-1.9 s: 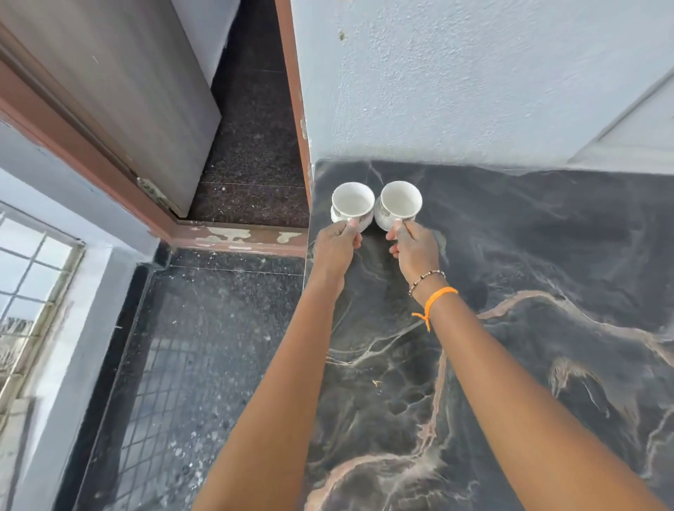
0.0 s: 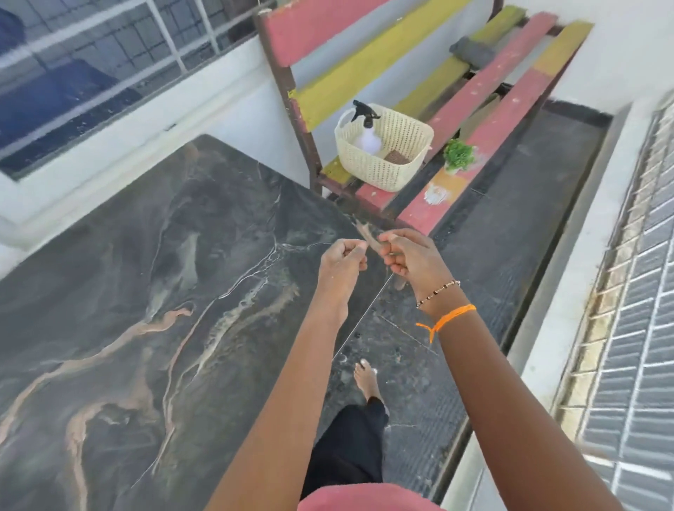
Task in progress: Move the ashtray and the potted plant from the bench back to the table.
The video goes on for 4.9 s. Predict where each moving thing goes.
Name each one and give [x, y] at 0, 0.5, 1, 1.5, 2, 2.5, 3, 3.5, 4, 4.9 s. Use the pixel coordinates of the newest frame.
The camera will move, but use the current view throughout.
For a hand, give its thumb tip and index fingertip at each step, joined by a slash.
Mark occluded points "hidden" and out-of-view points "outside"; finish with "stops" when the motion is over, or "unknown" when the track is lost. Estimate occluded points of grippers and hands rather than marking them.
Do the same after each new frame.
small green potted plant: [458, 156] [458, 156] [458, 156] [457, 154] [452, 153] [421, 156] [349, 224] [221, 224] [153, 168] [146, 155]
clear glass ashtray: [475, 158] [475, 158] [475, 158] [467, 164] [467, 162] [434, 166] [371, 211] [263, 212] [199, 164] [192, 157]
left hand: [363, 246]/[368, 248] [435, 161]/[436, 170] [453, 170]/[451, 168] [452, 172]/[440, 166] [452, 171]/[438, 168] [426, 187]/[426, 177] [358, 255]/[354, 257] [244, 254]/[230, 235] [173, 196]/[165, 187] [162, 184]/[158, 184]
right hand: [389, 238]/[378, 240] [469, 156]/[465, 150] [483, 147]/[481, 141] [480, 165]/[481, 160] [479, 162]/[484, 158] [448, 166]/[458, 156] [389, 204]/[400, 196] [281, 204]/[289, 195] [214, 157]/[218, 149] [207, 151]/[210, 148]

